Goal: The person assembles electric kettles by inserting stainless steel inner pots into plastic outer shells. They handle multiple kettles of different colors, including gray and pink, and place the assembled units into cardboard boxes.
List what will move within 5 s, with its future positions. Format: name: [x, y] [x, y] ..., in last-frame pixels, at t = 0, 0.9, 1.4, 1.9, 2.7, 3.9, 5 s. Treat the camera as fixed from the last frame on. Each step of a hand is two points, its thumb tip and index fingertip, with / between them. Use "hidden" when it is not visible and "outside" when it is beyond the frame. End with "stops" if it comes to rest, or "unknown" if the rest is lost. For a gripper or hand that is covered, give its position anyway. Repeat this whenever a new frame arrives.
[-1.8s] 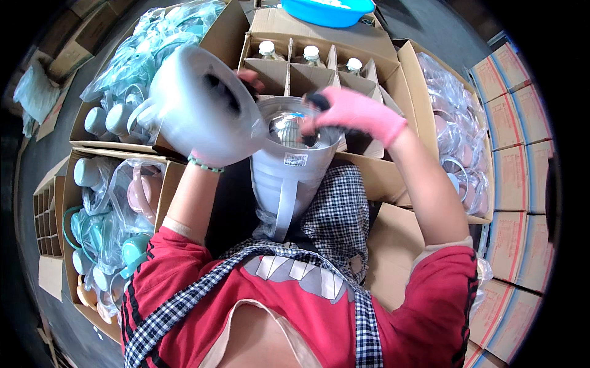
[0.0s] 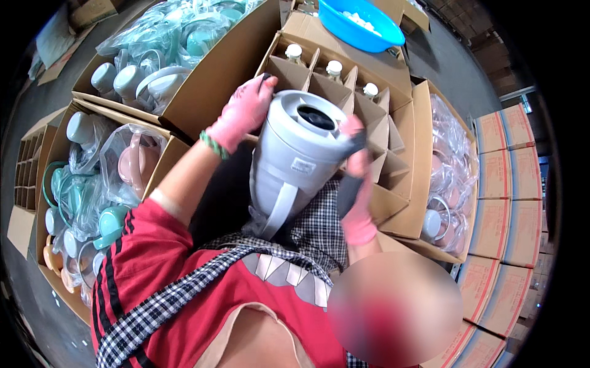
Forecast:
gray thermos shell: [288, 170] [285, 173] [305, 186] [292, 186] [289, 184] [343, 192] [285, 173]
gray thermos base cap: [313, 123] [308, 124] [332, 136] [336, 159] [332, 159] [426, 170] [321, 123]
clear plastic bag: [257, 224] [257, 224] [257, 224] [257, 224] [257, 224] [253, 202] [117, 60]
left hand: [279, 91]/[273, 77] [281, 96]/[291, 91] [327, 144]/[324, 105] [307, 118]/[318, 130] [308, 109]/[316, 139] [257, 236]/[256, 204] unknown
right hand: [361, 144]/[348, 122] [356, 134]/[344, 126] [372, 121]/[358, 115] [331, 162]/[342, 161] [351, 174]/[344, 168] [358, 244]/[358, 262] [296, 209]/[295, 228]

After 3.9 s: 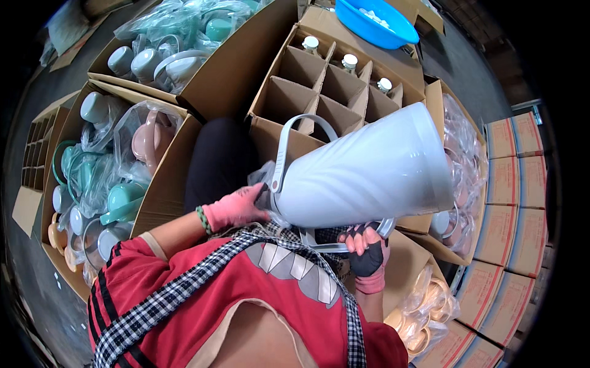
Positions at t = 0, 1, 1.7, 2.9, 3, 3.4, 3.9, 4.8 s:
gray thermos shell: [355, 175] [298, 155] [306, 146] [323, 151] [321, 143] [352, 141] [331, 140] [429, 192]
gray thermos base cap: [435, 156] [335, 107] [292, 62] [353, 95] [345, 84] hidden hidden hidden
clear plastic bag: [265, 184] [144, 31] [339, 140] [335, 126] [328, 123] [374, 120] [349, 121] [461, 141]
right hand: [368, 228]/[368, 246] [308, 191]/[306, 209] [369, 212]/[350, 189] [315, 212]/[329, 198] [328, 200]/[340, 185] [366, 178]/[381, 170] [317, 212]/[334, 203] [487, 217]/[485, 187]

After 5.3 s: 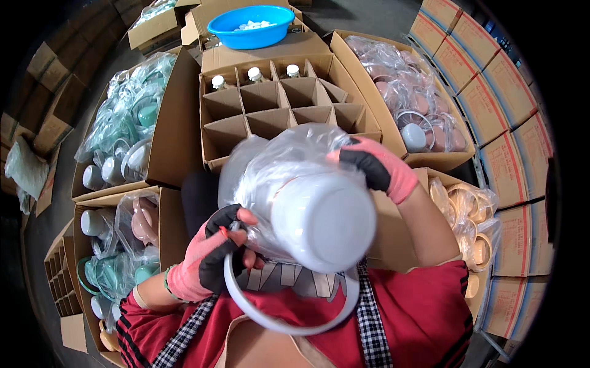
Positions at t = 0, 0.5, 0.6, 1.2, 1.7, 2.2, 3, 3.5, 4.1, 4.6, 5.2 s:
gray thermos shell: [290, 198] [275, 177] [283, 171] [272, 157] [286, 155] [299, 154] [259, 175] [270, 170] [271, 170] [259, 125] [446, 66]
clear plastic bag: [272, 170] [272, 130] [274, 128] [273, 175] [307, 153] [320, 163] [279, 181] [287, 177] [288, 177] [272, 130] [447, 74]
pink thermos shell: [437, 137] [437, 137] [437, 137] [437, 137] [437, 137] [437, 137] [437, 137] [437, 137] [432, 130] [484, 149] [482, 237]
clear plastic bag: [439, 132] [439, 132] [439, 132] [439, 132] [439, 132] [439, 132] [439, 132] [439, 132] [432, 124] [478, 140] [484, 225]
left hand: [237, 232]/[249, 219] [232, 206]/[219, 165] [250, 208]/[252, 175] [239, 105]/[239, 88] [235, 192]/[274, 161] [258, 228]/[296, 197] [221, 223]/[228, 192] [245, 214]/[241, 192] [243, 210]/[240, 186] [188, 84]/[185, 49] outside
right hand: [335, 152]/[332, 165] [333, 131]/[326, 112] [329, 118]/[321, 101] [296, 207]/[301, 191] [309, 214]/[312, 205] [305, 219]/[308, 207] [411, 137]/[415, 140] [435, 137]/[441, 147] [444, 134]/[449, 137] [499, 210]/[503, 211] [451, 276]/[454, 286]

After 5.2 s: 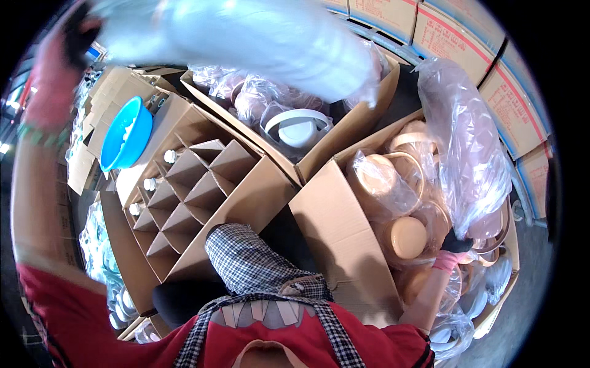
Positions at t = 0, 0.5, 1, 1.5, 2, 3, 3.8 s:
gray thermos shell: [230, 37] [288, 67] [329, 95] stops
clear plastic bag: [244, 41] [297, 70] [332, 96] [327, 104] stops
pink thermos shell: [470, 156] [461, 152] [463, 149] [468, 148] [293, 142] [132, 291] [214, 269]
clear plastic bag: [464, 143] [456, 136] [456, 135] [462, 133] [308, 120] [149, 308] [192, 281]
left hand: [87, 13]/[92, 10] [227, 17]/[224, 24] [325, 86]/[310, 77] [256, 231]/[254, 202] [184, 290]/[165, 272] [164, 301]/[165, 279] [181, 264]/[184, 250]
right hand: [459, 223]/[469, 228] [453, 221]/[462, 225] [454, 218]/[462, 221] [461, 222]/[472, 226] [473, 27]/[474, 19] [121, 264]/[116, 247] [224, 187]/[212, 165]

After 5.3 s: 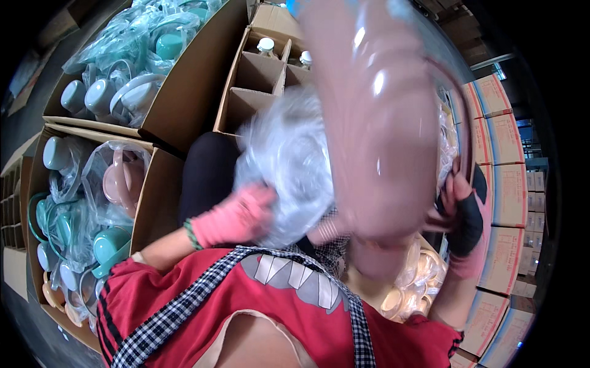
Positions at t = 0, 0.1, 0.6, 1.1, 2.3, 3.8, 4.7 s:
pink thermos shell: [380, 129] [378, 103] [302, 172] [288, 164] [295, 171] [286, 166] [286, 166]
pink thermos base cap: hidden hidden [346, 126] [317, 109] [324, 112] [275, 41] [264, 56]
clear plastic bag: [288, 166] [278, 187] [260, 227] [258, 220] stops
left hand: [260, 225]/[263, 221] [276, 250]/[281, 245] [262, 226]/[257, 211] [296, 78]/[289, 80] [319, 99]/[299, 78] [250, 57]/[254, 52] [237, 73]/[241, 72]
right hand: [453, 180]/[451, 163] [426, 179]/[425, 158] [285, 249]/[289, 242] [362, 137]/[352, 128] [369, 117]/[347, 110] [377, 43]/[362, 52] [353, 71]/[365, 66]

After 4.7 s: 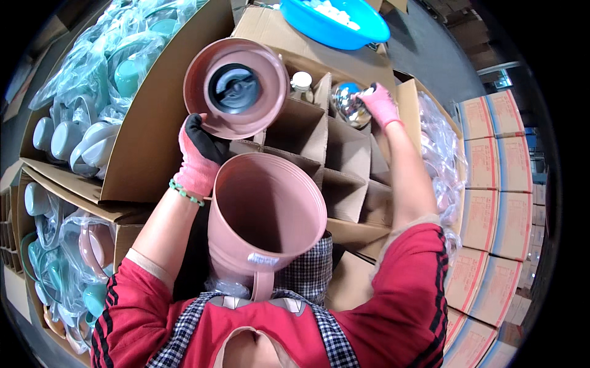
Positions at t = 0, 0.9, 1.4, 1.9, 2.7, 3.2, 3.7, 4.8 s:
pink thermos base cap: [236, 88] [123, 137] [162, 189] [170, 199] [297, 190] [299, 190] [307, 193] [292, 195]
silver inner liner: [350, 103] [285, 94] [286, 175] [267, 184] hidden hidden hidden hidden
left hand: [202, 114]/[206, 113] [153, 107]/[196, 112] [186, 172]/[215, 153] [207, 175]/[242, 163] [268, 223]/[267, 166] [270, 227]/[278, 172] [296, 251]/[293, 202] [268, 175]/[272, 168]
right hand: [355, 95]/[370, 86] [338, 171]/[320, 153] [314, 223]/[326, 169] [262, 221]/[288, 188] [356, 168]/[323, 156] [349, 181]/[326, 166] [342, 163]/[316, 157] [345, 207]/[333, 183]

